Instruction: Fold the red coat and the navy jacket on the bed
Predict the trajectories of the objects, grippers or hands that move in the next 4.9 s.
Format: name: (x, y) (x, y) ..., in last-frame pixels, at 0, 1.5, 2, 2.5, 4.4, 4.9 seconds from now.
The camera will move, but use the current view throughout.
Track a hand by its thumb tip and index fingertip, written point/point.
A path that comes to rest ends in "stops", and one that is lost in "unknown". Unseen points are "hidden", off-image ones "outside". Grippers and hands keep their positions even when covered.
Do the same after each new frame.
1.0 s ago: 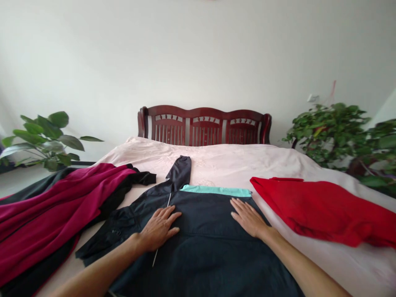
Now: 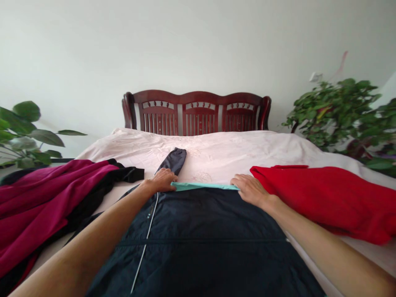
navy jacket with turquoise panel: (195, 241) (187, 246) (186, 245) (184, 244) (181, 251) (184, 257)
left hand: (173, 187)/(174, 185) (158, 191)/(163, 186) unknown
right hand: (242, 188)/(233, 187) (211, 221)/(206, 204) (214, 219)/(206, 205) (173, 213)/(172, 195) (229, 205)/(230, 196) (264, 205)/(264, 199)

